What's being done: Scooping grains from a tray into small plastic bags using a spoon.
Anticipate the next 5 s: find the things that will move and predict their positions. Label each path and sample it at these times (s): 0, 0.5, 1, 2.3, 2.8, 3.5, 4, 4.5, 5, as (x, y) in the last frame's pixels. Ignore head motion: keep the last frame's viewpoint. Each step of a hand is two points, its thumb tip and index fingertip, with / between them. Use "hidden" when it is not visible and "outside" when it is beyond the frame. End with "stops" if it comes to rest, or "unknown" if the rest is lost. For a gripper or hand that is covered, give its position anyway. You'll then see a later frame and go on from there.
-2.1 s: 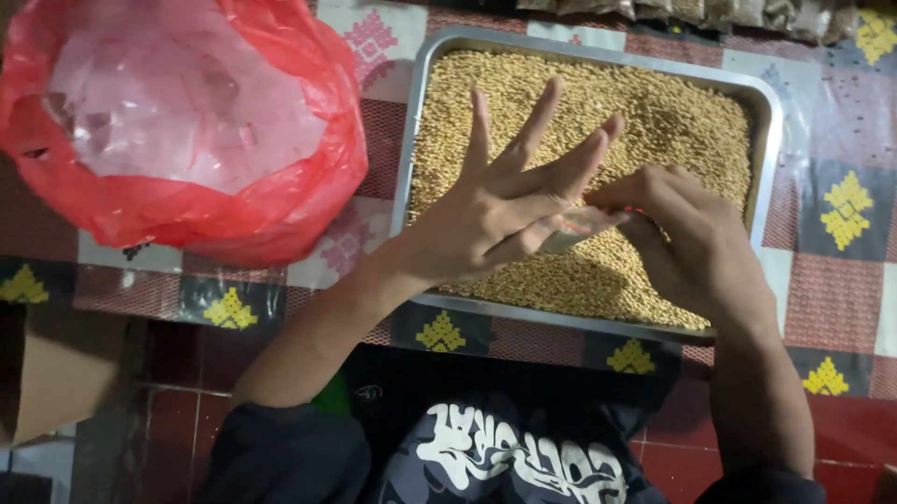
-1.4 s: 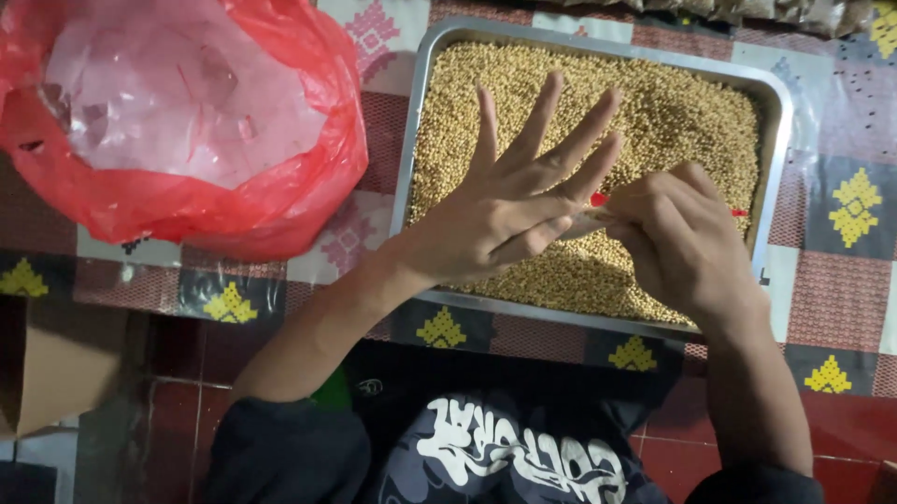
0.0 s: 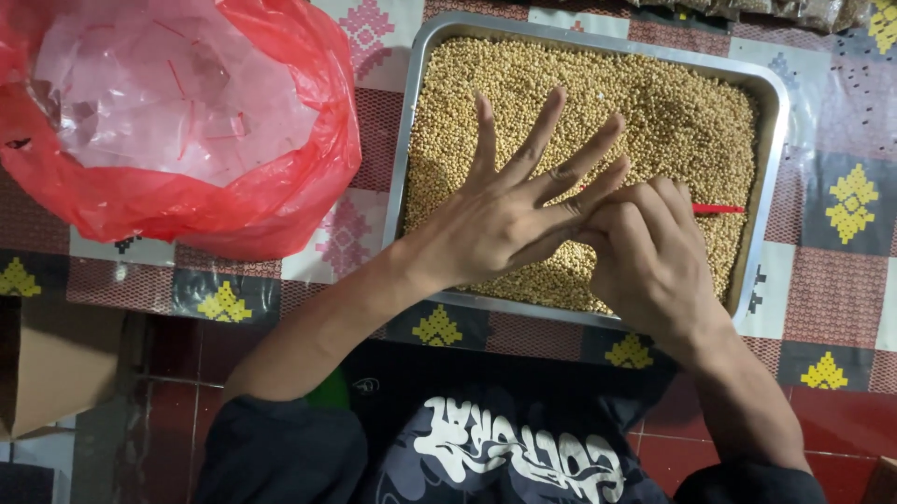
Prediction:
small clear zip bag: (580, 228) (583, 207) (578, 235) hidden hidden hidden hidden hidden hidden
small clear zip bag: hidden hidden hidden hidden hidden hidden hidden (407, 137) (576, 158)
left hand: (592, 230)/(628, 170) (580, 205)/(576, 196) (579, 250)/(579, 228) (586, 240)/(581, 168) (579, 238)/(582, 168) (241, 137)/(189, 101) (248, 127)/(210, 83) (381, 136)/(373, 136) (573, 155)/(568, 128)
right hand: (596, 211)/(605, 232) (575, 213)/(598, 200) (592, 236)/(609, 244) unknown

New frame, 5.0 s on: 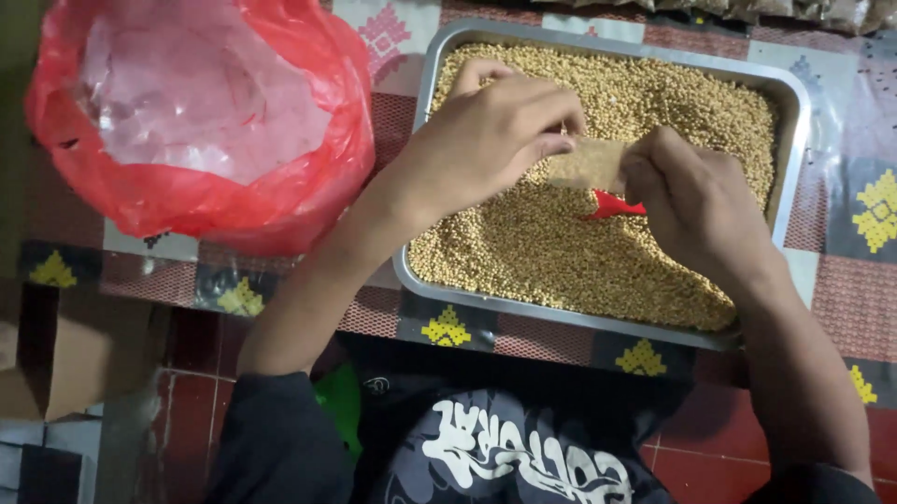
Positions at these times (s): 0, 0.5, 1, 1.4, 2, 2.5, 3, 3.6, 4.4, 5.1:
red plastic spoon: (634, 209) (634, 209) (634, 209) (645, 208) (641, 204) (641, 197) (647, 187) (654, 188) (667, 175) (623, 197)
small clear zip bag: (586, 164) (605, 200) (582, 179) (572, 168) (572, 173) (574, 170) (575, 171) (567, 168) (583, 184) (576, 128)
left hand: (582, 161)/(577, 135) (626, 180)/(613, 144) (606, 204)/(603, 153) (600, 198)/(599, 139) (599, 200)/(601, 146) (600, 197)/(602, 144) (597, 199)/(605, 143) (586, 190)/(594, 131) (584, 183)/(592, 162) (584, 151)/(606, 119)
right hand: (632, 168)/(637, 180) (621, 191)/(627, 201) (663, 230)/(652, 191) (643, 230)/(647, 204) (641, 222)/(639, 202) (663, 209)/(648, 197) (670, 192)/(649, 175) (678, 199)/(643, 180) (716, 170)/(690, 166) (651, 202)/(623, 190)

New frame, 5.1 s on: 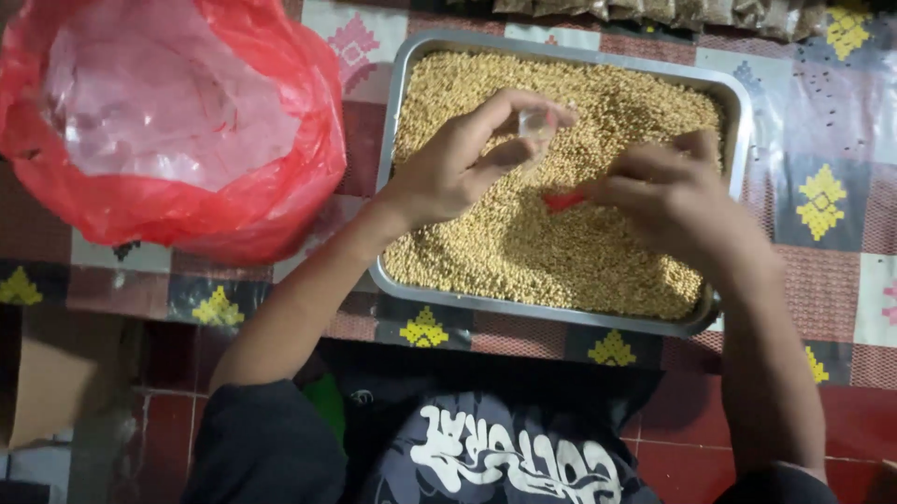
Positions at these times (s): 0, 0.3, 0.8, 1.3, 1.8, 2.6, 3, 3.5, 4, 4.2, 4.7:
red plastic spoon: (586, 196) (611, 198) (641, 166) (659, 160) (592, 200) stops
small clear zip bag: (534, 133) (527, 138) (544, 184) (525, 161) (523, 162) (552, 167) (557, 170) (563, 193) (561, 191) (564, 182) (569, 154)
left hand: (542, 154)/(561, 124) (536, 158)/(549, 135) (548, 201)/(550, 167) (546, 173)/(554, 152) (516, 142)/(566, 163) (557, 173)/(547, 144) (556, 161)/(547, 157) (562, 178)/(549, 184) (554, 167)/(545, 178) (545, 161)/(538, 176) (532, 153)/(539, 131)
right hand: (612, 200)/(585, 190) (633, 208)/(612, 192) (665, 176)/(654, 158) (681, 173)/(675, 153) (587, 194)/(599, 162) (556, 178)/(574, 165) (559, 181)/(579, 158) (576, 181)/(575, 197) (574, 176)/(583, 185) (551, 189)/(574, 167) (569, 180)/(575, 172)

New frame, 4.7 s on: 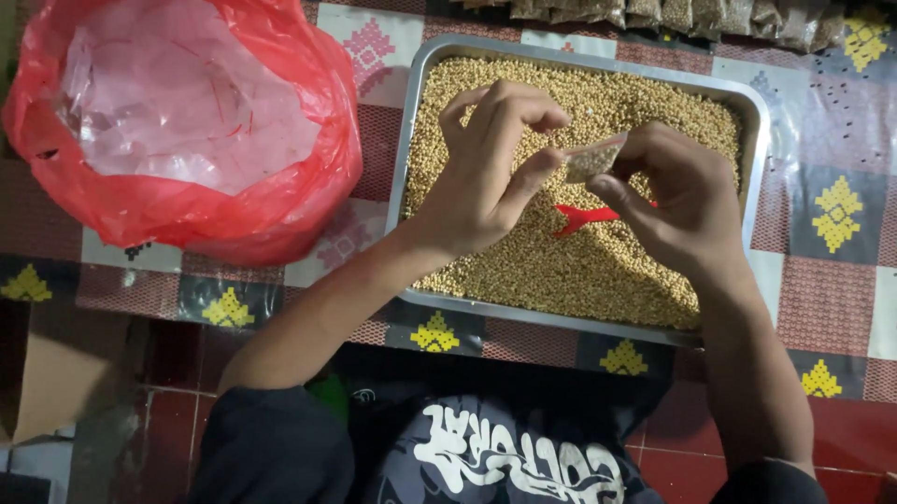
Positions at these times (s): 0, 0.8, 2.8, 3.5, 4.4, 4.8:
small clear zip bag: (591, 160) (589, 178) hidden hidden hidden hidden
small clear zip bag: hidden hidden hidden (222, 79) (574, 155) (582, 194)
left hand: (557, 158)/(561, 136) (584, 183)/(574, 173) (146, 79)/(187, 72) (274, 90)/(235, 42) (544, 183)/(560, 101) (616, 203)/(599, 130)
right hand: (589, 185)/(595, 177) (610, 175)/(624, 163) (791, 118)/(772, 110) (721, 141)/(712, 163) (623, 159)/(633, 177) (596, 178)/(608, 196)

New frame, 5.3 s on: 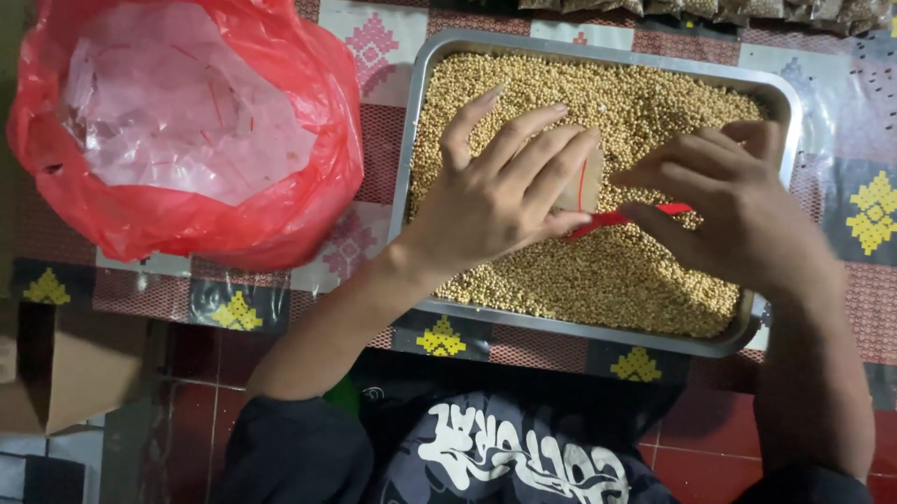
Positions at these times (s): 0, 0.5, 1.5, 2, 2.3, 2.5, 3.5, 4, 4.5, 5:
red plastic spoon: (621, 217) (623, 213) (646, 184) (653, 193) (731, 204) (766, 209) (759, 173) (671, 178) (627, 211) (593, 238)
small clear zip bag: (575, 182) (571, 167) (552, 181) (577, 200) (591, 192) (589, 185) (557, 169) (563, 207) (550, 185) (537, 169)
left hand: (609, 212)/(589, 134) (586, 200)/(582, 125) (536, 208)/(560, 167) (574, 227)/(580, 196) (596, 225)/(608, 174) (576, 234)/(600, 170) (543, 172)/(588, 171) (561, 210)/(594, 217) (549, 218)/(600, 181) (527, 195)/(589, 166)
right hand: (626, 214)/(619, 192) (639, 230)/(623, 204) (672, 187)/(665, 174) (681, 187)/(675, 169) unknown

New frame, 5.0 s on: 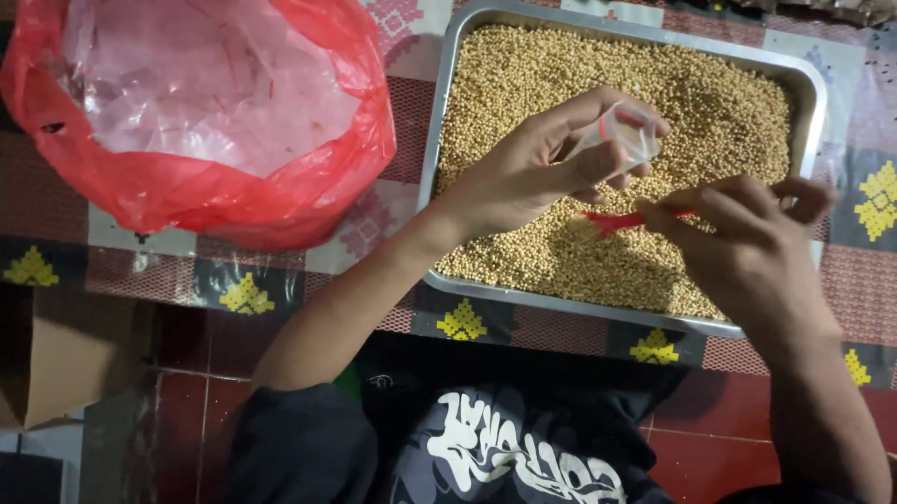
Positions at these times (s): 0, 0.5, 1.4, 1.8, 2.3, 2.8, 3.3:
red plastic spoon: (638, 218) (661, 219) (739, 171) (751, 164) (689, 203) (754, 130) (675, 199)
small clear zip bag: (617, 139) (621, 146) (619, 182) (592, 158) (594, 148) (622, 180) (593, 172)
left hand: (619, 163)/(663, 139) (621, 161)/(660, 154) (636, 208)/(657, 191) (654, 217)/(678, 152) (553, 101)/(642, 144) (621, 162)/(652, 183) (599, 188)/(648, 134)
right hand: (682, 224)/(652, 209) (676, 229)/(666, 214) (758, 191)/(750, 141) (788, 152)/(776, 157) (704, 204)/(700, 194) (777, 117)/(781, 110) (697, 204)/(688, 188)

